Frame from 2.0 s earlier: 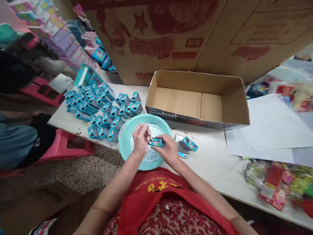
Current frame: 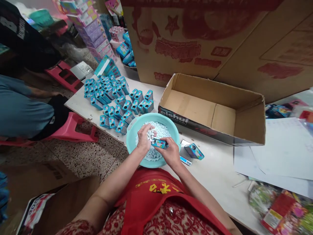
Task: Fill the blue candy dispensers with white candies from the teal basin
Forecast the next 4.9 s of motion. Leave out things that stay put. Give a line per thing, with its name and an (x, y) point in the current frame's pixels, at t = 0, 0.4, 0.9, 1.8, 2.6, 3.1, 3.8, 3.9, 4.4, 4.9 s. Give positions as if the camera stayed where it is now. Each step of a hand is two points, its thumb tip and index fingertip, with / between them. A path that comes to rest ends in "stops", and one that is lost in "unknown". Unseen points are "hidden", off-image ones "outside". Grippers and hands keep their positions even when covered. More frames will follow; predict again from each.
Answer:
blue candy dispenser: (159, 144) (160, 143) (160, 143) (179, 149) (219, 167) stops
blue candy dispenser: (194, 151) (194, 151) (194, 151) (194, 151) (194, 151) (178, 143) (181, 143) (182, 143) (194, 148) (192, 149)
handful of white candies: (151, 134) (153, 135) (153, 134) (144, 128) hidden hidden hidden hidden hidden hidden
left hand: (150, 123)/(151, 128) (155, 124)/(153, 125) (156, 122)/(154, 126) (148, 121)/(145, 123) (158, 140)/(159, 140) (164, 125)/(171, 130) (175, 138)/(173, 135) (174, 137)/(173, 134) (161, 140)/(160, 136) (160, 139)/(159, 138)
right hand: (156, 145)/(160, 140) (157, 145)/(161, 139) (158, 144)/(162, 139) (177, 153)/(184, 145) (196, 157)/(210, 154) (181, 147)/(182, 141) (179, 145)/(182, 141) (179, 145)/(183, 141) (194, 151)/(199, 149) (201, 154)/(206, 151)

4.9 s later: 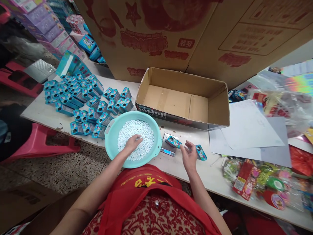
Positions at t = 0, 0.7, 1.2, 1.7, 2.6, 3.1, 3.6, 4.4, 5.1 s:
blue candy dispenser: (200, 153) (200, 153) (200, 153) (200, 153) (200, 153) (200, 153) (196, 150) (173, 141) (173, 141)
blue candy dispenser: (173, 142) (173, 142) (174, 143) (177, 141) (142, 141) (60, 133) (70, 121) stops
left hand: (143, 139)/(142, 137) (145, 140)/(144, 139) (142, 146)/(142, 142) (137, 146)/(137, 147) (139, 142)/(141, 134) (62, 132)/(56, 132) (79, 122)/(75, 120) (138, 143)/(137, 142) (139, 141)/(138, 140)
right hand: (181, 145)/(186, 141) (186, 147)/(186, 146) (172, 146)/(178, 140) (176, 143)/(182, 140) (146, 145)/(151, 134) (197, 150)/(214, 147) (193, 151)/(199, 149) (190, 147)/(193, 145) (187, 147)/(188, 146)

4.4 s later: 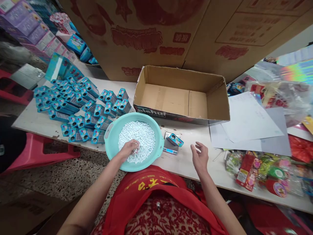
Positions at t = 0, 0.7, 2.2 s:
blue candy dispenser: (175, 140) (175, 140) (154, 142)
left hand: (139, 145)/(138, 144) (140, 143)/(140, 142) (143, 140)/(148, 137)
right hand: (192, 145)/(195, 142) (189, 145)/(190, 143) (152, 144)/(153, 138)

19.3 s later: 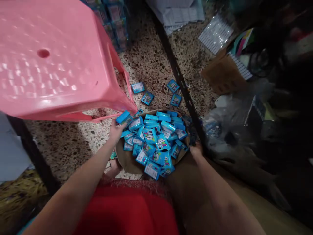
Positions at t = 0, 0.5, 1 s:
left hand: (127, 124)/(121, 121) (124, 154)/(112, 150) (122, 160)/(122, 157)

